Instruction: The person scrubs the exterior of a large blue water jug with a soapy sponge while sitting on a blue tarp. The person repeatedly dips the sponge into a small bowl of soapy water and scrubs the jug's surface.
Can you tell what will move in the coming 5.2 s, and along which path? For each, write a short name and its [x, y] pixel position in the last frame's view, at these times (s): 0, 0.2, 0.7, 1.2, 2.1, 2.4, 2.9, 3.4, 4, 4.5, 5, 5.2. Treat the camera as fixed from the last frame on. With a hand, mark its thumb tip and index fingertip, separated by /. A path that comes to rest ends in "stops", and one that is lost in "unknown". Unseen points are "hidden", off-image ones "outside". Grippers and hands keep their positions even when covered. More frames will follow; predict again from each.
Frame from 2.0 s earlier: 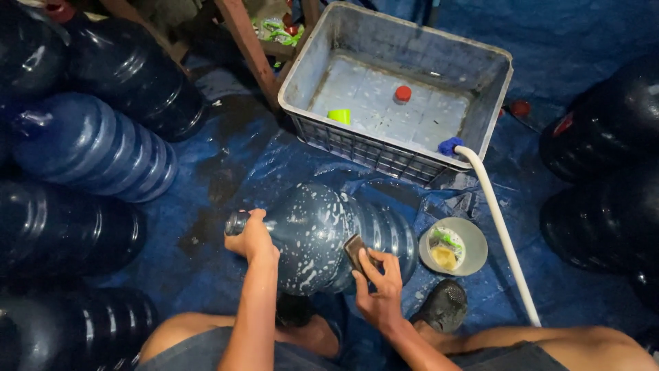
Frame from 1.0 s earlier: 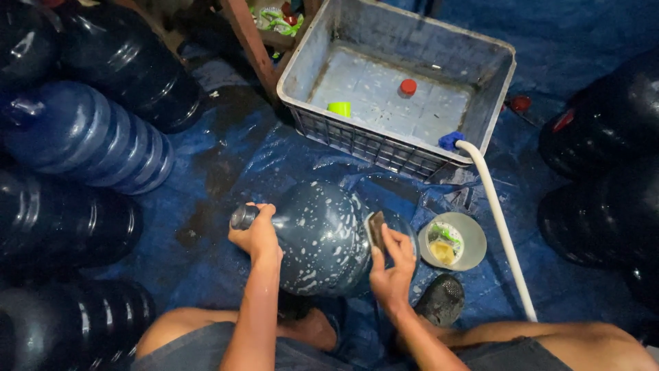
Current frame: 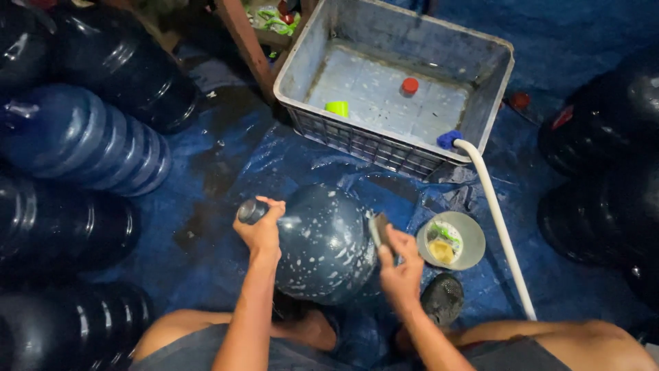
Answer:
large blue water jug: [324, 245] [332, 250] [328, 247] [324, 238] [324, 231] [329, 236] [330, 241] [332, 244] [327, 248] [329, 236] stops
small brown scrubbing sponge: [380, 231] [415, 219] [440, 238] [441, 223] [356, 233] [363, 209] [376, 222] [361, 229] [364, 227] [377, 226] [365, 201] [378, 251]
left hand: [282, 203]/[267, 200] [278, 203]/[265, 198] [279, 201]/[263, 198] [260, 202]/[238, 222] [268, 201]/[245, 202] [279, 204]/[264, 198] [285, 210]/[269, 199] [288, 194]/[267, 189] [293, 206]/[274, 198] [285, 218]/[264, 203] [295, 230]/[279, 214] [290, 226]/[274, 210]
right hand: [384, 247]/[388, 227] [415, 235]/[424, 212] [445, 231]/[448, 235] [438, 229]/[445, 223] [352, 246]/[365, 218] [363, 223]/[370, 197] [382, 239]/[380, 217] [366, 247]/[363, 224] [374, 244]/[368, 220] [376, 244]/[380, 218] [369, 207]/[369, 198] [373, 270]/[386, 242]

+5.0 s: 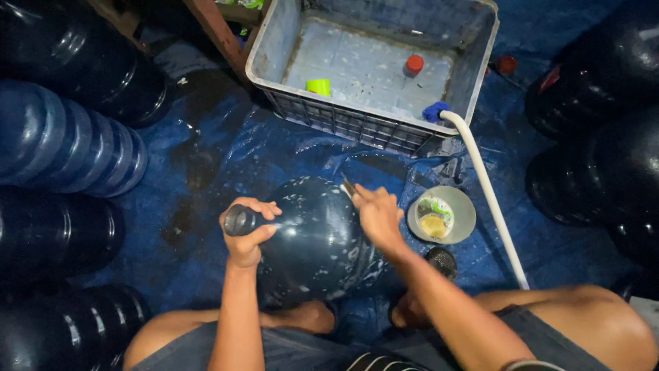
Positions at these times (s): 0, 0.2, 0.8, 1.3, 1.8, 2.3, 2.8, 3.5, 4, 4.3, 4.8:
large blue water jug: [317, 239] [315, 235] [314, 243] [319, 245] [312, 248] [310, 248] [306, 224] [310, 220] [312, 229] [312, 233] [311, 235]
small brown scrubbing sponge: [350, 192] [365, 244] [360, 224] [364, 214] [419, 207] [428, 221] [373, 212] [352, 241] [347, 234] [351, 200] [372, 227]
left hand: [278, 229]/[260, 213] [273, 224]/[254, 209] [275, 203]/[253, 195] [270, 204]/[252, 197] [264, 207]/[246, 198] [263, 208]/[244, 198] [255, 206]/[231, 199] [251, 204]/[237, 201] [256, 193]/[231, 191] [258, 198]/[235, 197] [253, 198]/[232, 195]
right hand: [354, 197]/[354, 187] [360, 263]/[371, 235] [365, 240]/[364, 216] [373, 222]/[367, 203] [420, 217]/[418, 206] [431, 221]/[435, 222] [369, 225]/[382, 203] [349, 257]/[354, 233] [337, 252]/[349, 225] [352, 207]/[362, 197] [369, 235]/[376, 229]

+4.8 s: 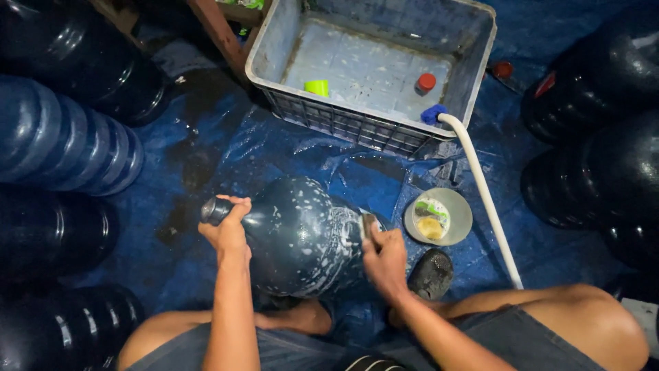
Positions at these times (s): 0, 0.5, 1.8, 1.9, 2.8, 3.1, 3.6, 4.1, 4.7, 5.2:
large blue water jug: [309, 238] [308, 242] [299, 238] [298, 240] [306, 240] [305, 239] [301, 240] [294, 240] stops
small brown scrubbing sponge: [369, 230] [348, 231] [418, 220] [417, 220] [343, 244] [342, 242] [341, 242] [341, 238] [340, 206] [340, 238]
left hand: [250, 202]/[229, 199] [254, 207]/[235, 203] [238, 209]/[209, 197] [221, 201]/[200, 204] [235, 206]/[216, 215] [232, 207]/[215, 210] [230, 207]/[218, 209] [223, 209]/[204, 209] [231, 201]/[204, 211] [224, 206]/[202, 207]
right hand: [365, 238]/[372, 232] [352, 252]/[348, 229] [424, 219]/[424, 222] [421, 221]/[423, 222] [348, 265]/[343, 237] [345, 265]/[342, 232] [343, 262]/[339, 233] [342, 257]/[340, 228] [338, 216]/[343, 203] [330, 254]/[338, 225]

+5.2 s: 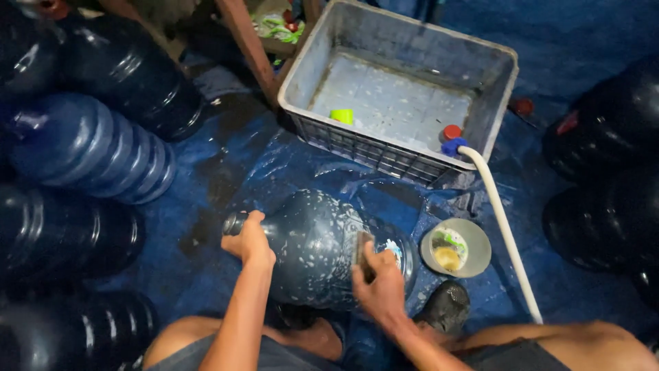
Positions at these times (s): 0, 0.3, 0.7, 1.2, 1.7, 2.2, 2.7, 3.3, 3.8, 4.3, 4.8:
large blue water jug: [323, 250] [325, 248] [327, 248] [330, 246] [330, 244] [326, 239] [323, 244] [327, 250] [328, 255] [334, 239] [333, 240]
small brown scrubbing sponge: [366, 254] [363, 242] [366, 244] [369, 244] [353, 215] [346, 205] [351, 234] [357, 255] [360, 265] [371, 252] [371, 252]
left hand: [260, 214]/[239, 214] [260, 213]/[235, 225] [267, 205]/[249, 210] [270, 205]/[245, 205] [271, 209]/[243, 212] [267, 209]/[244, 213] [261, 208]/[235, 211] [268, 205]/[249, 207] [274, 211]/[252, 216] [285, 218]/[270, 211] [285, 215]/[277, 205]
right hand: [355, 268]/[364, 241] [355, 255]/[367, 230] [358, 256]/[370, 233] [360, 256]/[374, 236] [348, 225]/[352, 213] [337, 209]/[350, 211] [345, 245]/[353, 226] [349, 270]/[364, 242] [348, 281]/[362, 254] [360, 266]/[375, 240] [360, 264]/[374, 240]

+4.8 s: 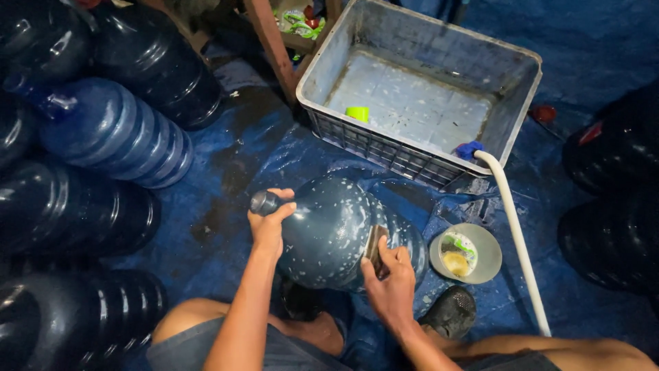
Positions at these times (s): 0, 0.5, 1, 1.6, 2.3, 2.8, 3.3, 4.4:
large blue water jug: [340, 234] [337, 237] [334, 239] [328, 242] [336, 247] stops
small brown scrubbing sponge: [377, 247] [374, 225] [374, 233] [363, 248] [372, 207] [368, 207] [353, 243] [476, 234]
left hand: [294, 206]/[286, 196] [295, 200]/[283, 200] [289, 199]/[273, 196] [280, 197]/[260, 198] [300, 201]/[278, 195] [292, 202]/[272, 203] [283, 200]/[266, 200] [284, 203]/[257, 211]
right hand: [365, 259]/[380, 236] [369, 239]/[381, 219] [366, 243]/[376, 224] [351, 260]/[370, 237] [372, 218]/[377, 209] [373, 211]/[374, 200] [367, 263]/[362, 241] [471, 242]/[483, 249]

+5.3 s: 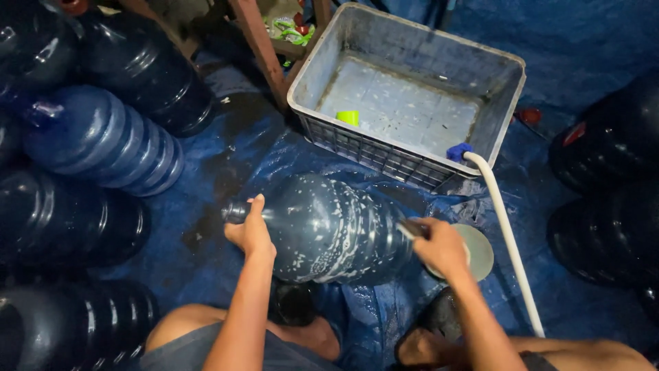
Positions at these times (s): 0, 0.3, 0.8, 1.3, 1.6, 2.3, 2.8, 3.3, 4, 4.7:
large blue water jug: [321, 229] [319, 231] [319, 235] [323, 239] [326, 246] [328, 235] [329, 243] [338, 238] [339, 255] [332, 240]
small brown scrubbing sponge: [413, 229] [343, 224] [346, 248] [338, 248] [345, 239] [355, 257] [367, 214] [375, 200] [370, 208] [376, 250]
left hand: [265, 198]/[250, 204] [262, 201]/[249, 205] [261, 204]/[249, 204] [265, 206]/[237, 216] [277, 206]/[259, 204] [280, 200]/[255, 205] [290, 205]/[271, 201] [308, 223]/[294, 208] [307, 218]/[292, 210] [291, 210]/[278, 203]
right hand: [411, 242]/[413, 226] [354, 244]/[345, 223] [358, 267]/[348, 249] [347, 268]/[342, 250] [353, 260]/[349, 241] [341, 273]/[359, 249] [369, 224]/[372, 215] [380, 209]/[381, 198] [375, 213]/[374, 207] [364, 267]/[383, 238]

